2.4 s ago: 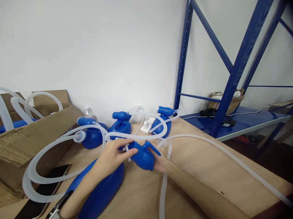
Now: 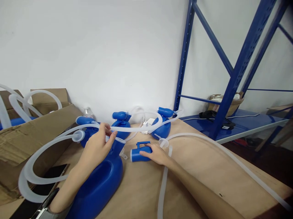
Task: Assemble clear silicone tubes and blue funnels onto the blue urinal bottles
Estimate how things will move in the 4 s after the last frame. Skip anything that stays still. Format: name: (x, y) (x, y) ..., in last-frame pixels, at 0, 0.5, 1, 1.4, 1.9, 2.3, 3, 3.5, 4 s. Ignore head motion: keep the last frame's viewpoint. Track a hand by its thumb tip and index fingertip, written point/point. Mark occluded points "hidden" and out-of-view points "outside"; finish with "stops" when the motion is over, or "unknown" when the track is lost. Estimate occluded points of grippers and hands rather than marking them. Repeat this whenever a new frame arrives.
blue funnel with handle: (141, 154) (143, 143) (146, 142) (146, 142) (146, 142) (145, 141) (145, 155) (146, 162) (144, 163)
blue urinal bottle: (100, 181) (88, 186) (89, 190) (91, 188) (88, 183) stops
clear plastic cap with strap: (123, 155) (123, 155) (125, 157) (127, 150) (136, 151) (128, 150) (128, 149) (134, 155) (131, 151)
coiled clear silicone tube: (144, 129) (146, 142) stops
left hand: (116, 131)/(112, 131) (118, 147)/(115, 145) (116, 159)/(117, 153) (115, 158)/(115, 152) (139, 155)/(135, 138) (131, 150)/(131, 140) (138, 150)/(137, 146) (147, 164)/(143, 144) (141, 153)/(141, 141)
right hand: (141, 151)/(143, 146) (145, 142)/(149, 135) (127, 158)/(127, 156) (128, 147)/(124, 148) (139, 131)/(140, 132) (142, 145)/(143, 135) (149, 146)/(142, 144) (143, 147)/(136, 161) unknown

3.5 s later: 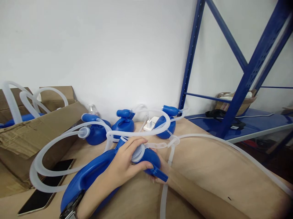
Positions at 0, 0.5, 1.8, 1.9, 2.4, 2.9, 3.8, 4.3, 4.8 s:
blue funnel with handle: (150, 161) (148, 161) (138, 169) (138, 170) (137, 171) (139, 172) (139, 173) (137, 172) (137, 166)
clear plastic cap with strap: (139, 153) (136, 150) (133, 157) (133, 160) (131, 163) (132, 162) hidden hidden hidden
left hand: (151, 163)/(148, 142) (145, 152)/(145, 139) (141, 159)/(148, 149) (141, 162)/(146, 150) (137, 168)/(148, 152) (139, 164)/(143, 152) (139, 169)/(142, 162) (138, 167)/(142, 161) (137, 165)/(141, 160)

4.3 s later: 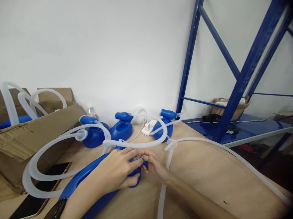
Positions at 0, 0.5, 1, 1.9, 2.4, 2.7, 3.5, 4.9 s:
blue funnel with handle: (135, 175) (135, 170) (134, 172) (135, 171) (136, 172) (135, 174) (138, 174) (142, 172)
left hand: (135, 171)/(140, 164) (135, 168)/(139, 164) (136, 168)/(140, 164) (136, 167)/(143, 155) (136, 159)/(139, 158) (135, 156)/(132, 161) (138, 154)/(134, 164) (141, 155)/(139, 162)
right hand: (143, 157)/(140, 159) (143, 153)/(139, 153) (142, 154)/(142, 151) (146, 149)/(140, 153) (142, 152)/(140, 154) (141, 153)/(140, 155) (144, 155)/(145, 157) (148, 157)/(149, 157)

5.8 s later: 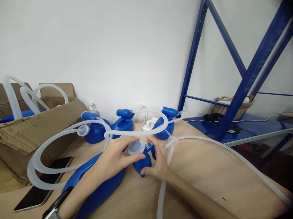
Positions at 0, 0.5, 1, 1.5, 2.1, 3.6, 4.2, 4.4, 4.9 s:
blue funnel with handle: (142, 162) (145, 163) (144, 159) (145, 157) (149, 159) stops
blue urinal bottle: (97, 184) (97, 184) (97, 184) (99, 179) (111, 175) (114, 174) (112, 173) (111, 175) (111, 176)
clear silicone tube with cap: (222, 144) (222, 144) (222, 144) (222, 144) (222, 148) (203, 140) (191, 144) stops
left hand: (143, 155)/(141, 141) (144, 158)/(148, 144) (145, 156)/(146, 137) (116, 156)/(114, 148) (129, 162)/(132, 148) (132, 166)/(135, 147) (127, 172)/(132, 150) (126, 171)/(132, 150) (132, 142)/(136, 127)
right hand: (139, 171)/(143, 141) (137, 178)/(145, 140) (139, 175)/(146, 137) (144, 148)/(144, 144) (173, 141)/(173, 131) (155, 148)/(148, 137) (144, 158)/(132, 138) (136, 158)/(131, 141) (134, 156)/(135, 143)

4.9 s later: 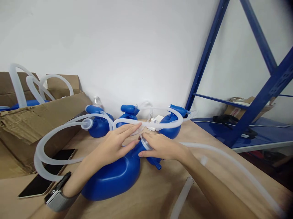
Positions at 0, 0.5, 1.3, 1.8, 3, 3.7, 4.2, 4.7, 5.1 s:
blue urinal bottle: (114, 174) (115, 175) (113, 178) (114, 172) (116, 163) stops
clear silicone tube with cap: (219, 151) (216, 148) (214, 151) (210, 151) (196, 147) (198, 142) (203, 146) (200, 145) (196, 143)
coiled clear silicone tube: (158, 126) (158, 130) (170, 131) stops
left hand: (137, 140)/(142, 124) (136, 129)/(140, 125) (139, 165)/(138, 139) (136, 166)/(140, 142) (140, 151)/(134, 144) (138, 151)/(134, 119) (140, 153)/(147, 133) (143, 152)/(146, 133) (142, 151)/(147, 135)
right hand: (138, 154)/(139, 141) (138, 154)/(139, 141) (140, 151)/(139, 137) (139, 150)/(138, 134) (138, 156)/(142, 140) (141, 154)/(139, 133) (142, 158)/(146, 144) unknown

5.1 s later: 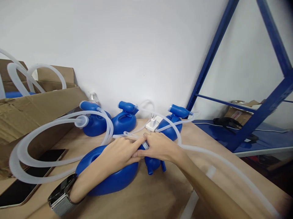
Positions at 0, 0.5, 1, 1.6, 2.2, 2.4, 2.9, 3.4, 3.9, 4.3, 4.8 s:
blue urinal bottle: (109, 170) (108, 171) (108, 172) (108, 172) (110, 171) (107, 168) (104, 170) (105, 172) (109, 175) (108, 181) (106, 179)
clear silicone tube with cap: (219, 156) (217, 157) (225, 162) (224, 149) (222, 133) (215, 130) (214, 118) (211, 117) (227, 144) (230, 151) (229, 153)
left hand: (141, 155)/(146, 137) (138, 153)/(143, 142) (139, 154)/(143, 138) (138, 159)/(141, 134) (138, 146)/(135, 124) (135, 140)/(131, 120) (132, 135)/(126, 117) (133, 134)/(128, 119) (140, 152)/(136, 132) (143, 155)/(139, 134) (133, 148)/(126, 153)
right hand: (131, 157)/(146, 149) (135, 147)/(144, 146) (134, 146)/(143, 144) unknown

